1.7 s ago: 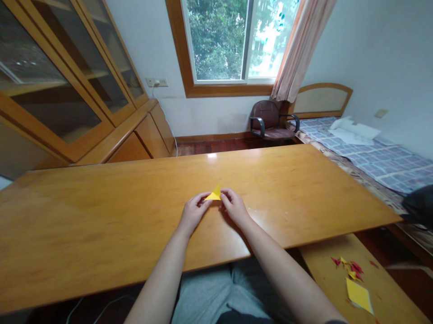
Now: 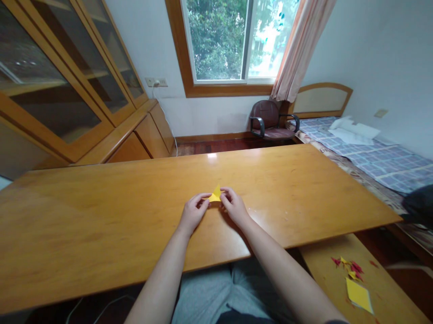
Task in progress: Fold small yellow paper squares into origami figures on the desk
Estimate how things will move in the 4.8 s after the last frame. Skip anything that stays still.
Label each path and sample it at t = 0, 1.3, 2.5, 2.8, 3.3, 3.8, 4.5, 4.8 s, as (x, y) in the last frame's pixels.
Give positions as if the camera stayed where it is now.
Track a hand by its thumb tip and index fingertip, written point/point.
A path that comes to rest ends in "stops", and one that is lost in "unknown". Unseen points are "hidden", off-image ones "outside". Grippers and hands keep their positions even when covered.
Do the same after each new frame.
small folded yellow paper: (215, 195) (209, 201) (209, 201) (209, 201) (210, 201) (210, 202) (215, 200) (214, 201)
left hand: (208, 201)/(211, 197) (206, 197)/(207, 199) (206, 197)/(207, 201) (207, 197)/(208, 201) (207, 198)/(208, 202) (207, 199)/(208, 202) (216, 207)/(213, 201) (208, 202)/(207, 195)
right hand: (222, 196)/(219, 192) (217, 201)/(215, 202) (214, 204)/(213, 203) (214, 205)/(213, 202) (214, 205)/(213, 203) (217, 204)/(212, 201) (218, 198)/(217, 203) (217, 199)/(217, 204)

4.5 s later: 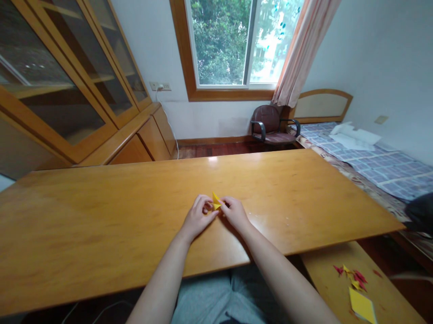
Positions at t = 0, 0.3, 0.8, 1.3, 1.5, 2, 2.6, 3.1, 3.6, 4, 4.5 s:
small folded yellow paper: (216, 203) (214, 205) (213, 204) (209, 204) (209, 204) (208, 205) (210, 206) (213, 204) (216, 203) (215, 198) (215, 188)
left hand: (216, 211)/(213, 205) (209, 206)/(208, 198) (209, 204)/(211, 200) (206, 201)/(206, 205) (206, 201)/(207, 202) (206, 200)/(204, 196) (206, 201)/(205, 196) (207, 202)/(207, 195) (205, 207)/(215, 203) (213, 205)/(215, 201) (214, 194)/(216, 196)
right hand: (219, 202)/(217, 207) (218, 203)/(218, 208) (215, 207)/(219, 213) (215, 209)/(217, 214) (214, 211)/(216, 216) (215, 209)/(216, 197) (222, 208)/(213, 209) (226, 208)/(217, 206) (229, 209)/(220, 205) (227, 206)/(220, 204) (219, 196)/(219, 194)

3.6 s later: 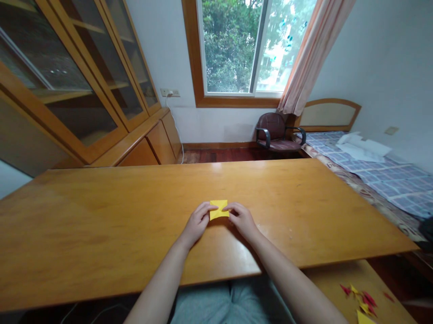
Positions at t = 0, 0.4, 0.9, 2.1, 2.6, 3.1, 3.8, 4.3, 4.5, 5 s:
small folded yellow paper: (219, 210) (219, 205) (219, 195) (224, 201) stops
left hand: (209, 214)/(218, 209) (216, 212)/(218, 208) (218, 201)/(219, 203) (218, 203)/(219, 199) (217, 203)/(217, 195) (218, 204)/(218, 200) stops
right hand: (232, 217)/(223, 212) (230, 214)/(223, 211) (223, 203)/(222, 201) (224, 203)/(228, 201) (225, 203)/(229, 194) (225, 204)/(228, 195) (225, 202)/(223, 199) (225, 203)/(223, 200) (225, 203)/(223, 200) (225, 204)/(225, 196)

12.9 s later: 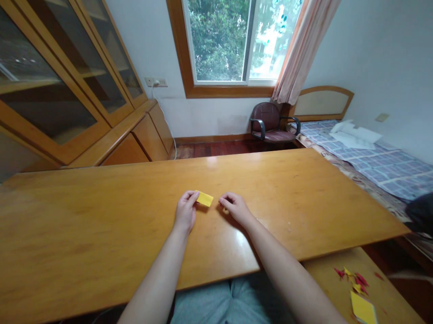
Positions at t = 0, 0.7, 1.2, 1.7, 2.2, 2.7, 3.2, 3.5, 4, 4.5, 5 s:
small folded yellow paper: (204, 199) (213, 200) (214, 202) (215, 202) (217, 198) (213, 197) (212, 197) (216, 196) (215, 201) stops
left hand: (201, 193)/(199, 196) (208, 197)/(207, 200) (212, 200)/(211, 200) (211, 200)/(210, 203) (208, 196)/(205, 191) (209, 199)/(205, 189) (208, 198)/(208, 193) (211, 198)/(212, 196) (212, 200)/(212, 200) stops
right hand: (220, 200)/(220, 205) (219, 199)/(220, 203) (221, 198)/(222, 202) (222, 198)/(223, 202) (226, 195)/(227, 198) (226, 194)/(222, 190) (222, 198)/(218, 197) (223, 196)/(222, 199) stops

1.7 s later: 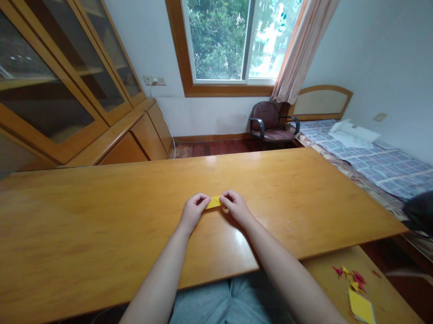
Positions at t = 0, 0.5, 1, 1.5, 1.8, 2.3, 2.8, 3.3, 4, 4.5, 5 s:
left hand: (210, 199)/(209, 203) (206, 195)/(204, 190) (208, 198)/(204, 189) (207, 197)/(207, 192) (210, 197)/(211, 195) (211, 200)/(211, 200) (211, 201)/(212, 197) (211, 201)/(212, 198) (209, 198)/(208, 191) (214, 202)/(216, 200) (214, 202)/(216, 203)
right hand: (221, 198)/(222, 201) (225, 194)/(226, 198) (225, 193)/(221, 190) (221, 198)/(217, 197) (222, 196)/(221, 198) (221, 196)/(222, 200) (221, 196)/(222, 201) (221, 196)/(223, 201) (222, 196)/(223, 192) (223, 195)/(224, 190) (219, 199)/(219, 200)

